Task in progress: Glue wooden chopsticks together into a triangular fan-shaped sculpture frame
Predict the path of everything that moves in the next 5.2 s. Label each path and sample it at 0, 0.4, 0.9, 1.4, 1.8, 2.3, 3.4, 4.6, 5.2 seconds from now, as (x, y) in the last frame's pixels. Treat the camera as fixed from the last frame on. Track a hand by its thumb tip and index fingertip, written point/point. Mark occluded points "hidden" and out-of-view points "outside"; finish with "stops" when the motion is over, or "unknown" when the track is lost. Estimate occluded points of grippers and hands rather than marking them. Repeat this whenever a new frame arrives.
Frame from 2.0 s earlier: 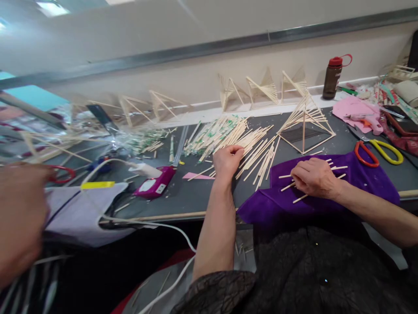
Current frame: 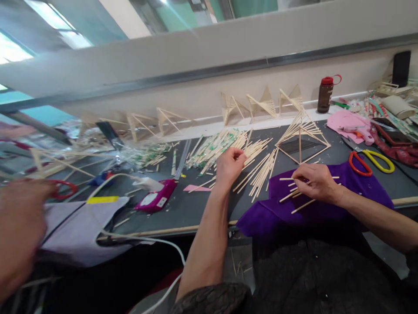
wooden chopstick: (294, 179) (312, 141) (310, 147) (311, 145) (310, 144) (310, 147) (327, 133) (311, 142) (309, 144)
wooden chopstick: (247, 145) (294, 138) (303, 148) (308, 147) (308, 148) (308, 151) (300, 144) hidden hidden
wooden chopstick: hidden hidden hidden hidden hidden hidden hidden (241, 156) (244, 147)
left hand: (244, 157)/(246, 154) (296, 145)/(294, 147) (307, 151)/(304, 151) (316, 155)/(310, 156) (317, 157)/(310, 156) (314, 159)/(310, 159) (299, 167)/(301, 168) (247, 156)/(247, 159) (253, 150)/(251, 150)
right hand: (298, 178)/(294, 183) (306, 127)/(303, 129) (308, 124)/(308, 124) (310, 121)/(311, 123) (310, 123)/(310, 124) (310, 126)/(308, 126) (328, 118)/(325, 118) (306, 136)/(306, 137) (304, 139)/(303, 141)

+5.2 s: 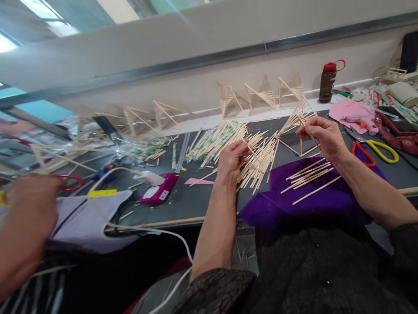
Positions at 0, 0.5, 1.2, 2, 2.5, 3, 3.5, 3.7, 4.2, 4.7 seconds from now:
wooden chopstick: (310, 134) (315, 127) (304, 131) (300, 132) (277, 130) (277, 129) (278, 130) (279, 130) (279, 132) (278, 135)
wooden chopstick: (242, 139) (295, 135) (298, 138) (285, 135) (271, 133) (275, 134) (277, 133) (278, 134) (278, 134) (297, 163)
left hand: (252, 142)/(250, 142) (299, 142)/(298, 140) (301, 144)/(301, 144) (287, 140)/(287, 138) (274, 138)/(277, 138) (278, 140)/(282, 140) (279, 139)/(283, 140) (279, 138)/(282, 140) (279, 139)/(283, 140) (285, 169)/(293, 170)
right hand: (304, 129)/(303, 131) (312, 111)/(312, 114) (300, 117)/(302, 119) (295, 119)/(296, 121) (270, 117)/(270, 119) (273, 117)/(274, 120) (274, 119)/(274, 120) (274, 120)/(274, 121) (274, 120)/(275, 122) (273, 128)/(273, 129)

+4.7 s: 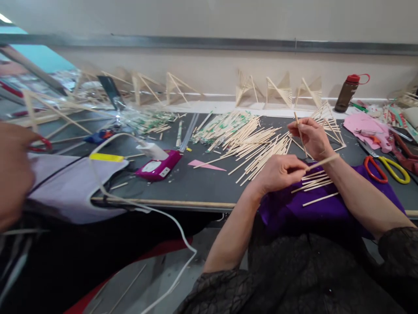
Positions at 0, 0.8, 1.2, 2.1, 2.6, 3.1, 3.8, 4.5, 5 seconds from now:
wooden chopstick: (300, 134) (296, 143) (296, 140) (295, 140) (293, 140) (300, 139) (298, 132) (300, 132) (300, 134)
wooden chopstick: (317, 165) (300, 181) stops
wooden chopstick: hidden hidden hidden hidden (253, 151) (269, 128) (300, 135) stops
left hand: (302, 169)/(309, 172) (261, 153)/(263, 154) (255, 156)/(260, 157) (253, 150)/(255, 152) (253, 153)/(254, 154) (273, 135)/(273, 137) (297, 144)/(298, 144) stops
right hand: (298, 126)/(298, 127) (289, 139)/(287, 140) (290, 138)/(288, 139) (289, 139)/(288, 141) (289, 140)/(288, 142) (294, 129)/(295, 132) (294, 119)/(295, 121) (298, 121)/(299, 122) (298, 121)/(299, 124)

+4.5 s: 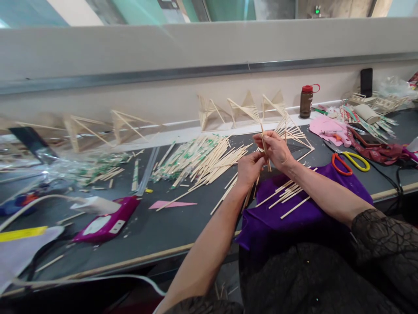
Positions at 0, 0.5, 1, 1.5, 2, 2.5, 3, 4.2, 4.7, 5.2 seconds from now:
wooden chopstick: (266, 147) (267, 149) (269, 146) (267, 144) (267, 146) (264, 155) (263, 156) stops
wooden chopstick: (265, 150) (266, 152) (254, 152) (259, 178) (290, 185) (289, 202) stops
pile of bare wooden chopsticks: (243, 184) (243, 184) (243, 184) (243, 184) (243, 184) (246, 173) (250, 182) (245, 182) stops
left hand: (268, 157)/(270, 157) (266, 158)/(271, 157) (258, 156)/(261, 156) (255, 184)/(258, 186) (290, 189)/(288, 188) (243, 188)/(239, 176) (246, 183)/(250, 178) (223, 158)/(224, 157) (228, 155)/(228, 155) (235, 153)/(230, 148)
right hand: (261, 137)/(262, 138) (262, 137)/(263, 139) (265, 134)/(266, 137) (259, 136)/(260, 138) (258, 141)/(260, 143) (255, 149)/(255, 152) (255, 152)/(254, 154) (257, 152)/(256, 154) (256, 154)/(255, 155) (255, 155)/(254, 157)

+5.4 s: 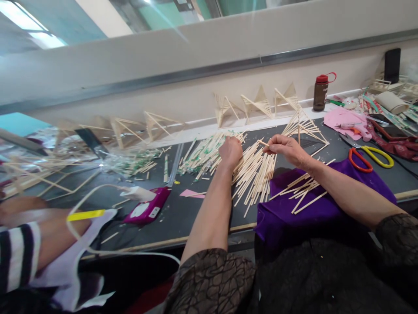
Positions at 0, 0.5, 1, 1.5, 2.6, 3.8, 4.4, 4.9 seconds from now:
wooden chopstick: (273, 149) (285, 141) (280, 141) (280, 142) (284, 143) (279, 148) stops
wooden chopstick: (233, 144) (263, 143) (277, 146) (278, 146) (297, 176) hidden hidden hidden
left hand: (241, 140)/(241, 140) (268, 144)/(266, 144) (280, 154)/(282, 153) (281, 152)/(283, 153) (299, 178)/(295, 181) (236, 155)/(235, 149) (231, 156)/(234, 150) (228, 157)/(230, 153)
right hand: (268, 148)/(268, 149) (278, 128)/(278, 130) (273, 130)/(274, 132) (274, 131)/(274, 133) (274, 135)/(277, 134) (269, 142)/(269, 144) stops

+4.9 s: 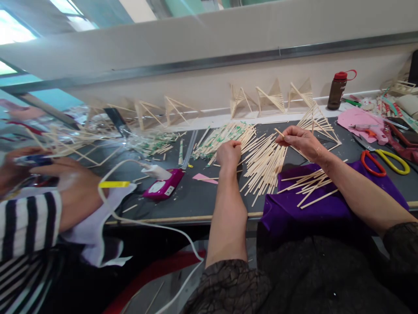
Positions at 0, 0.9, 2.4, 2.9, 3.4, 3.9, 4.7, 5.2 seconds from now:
wooden chopstick: (290, 143) (293, 139) (292, 139) (298, 132) (294, 135) (294, 135) (295, 134) (300, 132)
wooden chopstick: hidden (248, 143) (256, 139) (282, 135) (291, 140) (291, 141) (296, 140) (297, 133)
left hand: (239, 147)/(241, 144) (245, 146)/(247, 141) (261, 139)/(260, 139) (291, 150)/(291, 151) (294, 156)/(295, 156) (293, 156)/(296, 157) (294, 156)/(297, 157) (286, 159)/(293, 157)
right hand: (282, 138)/(281, 140) (285, 130)/(286, 133) (284, 132)/(285, 135) (294, 119)/(293, 122) (289, 123)/(290, 126) (288, 125)/(289, 127) (292, 124)/(294, 126) (299, 116)/(301, 119)

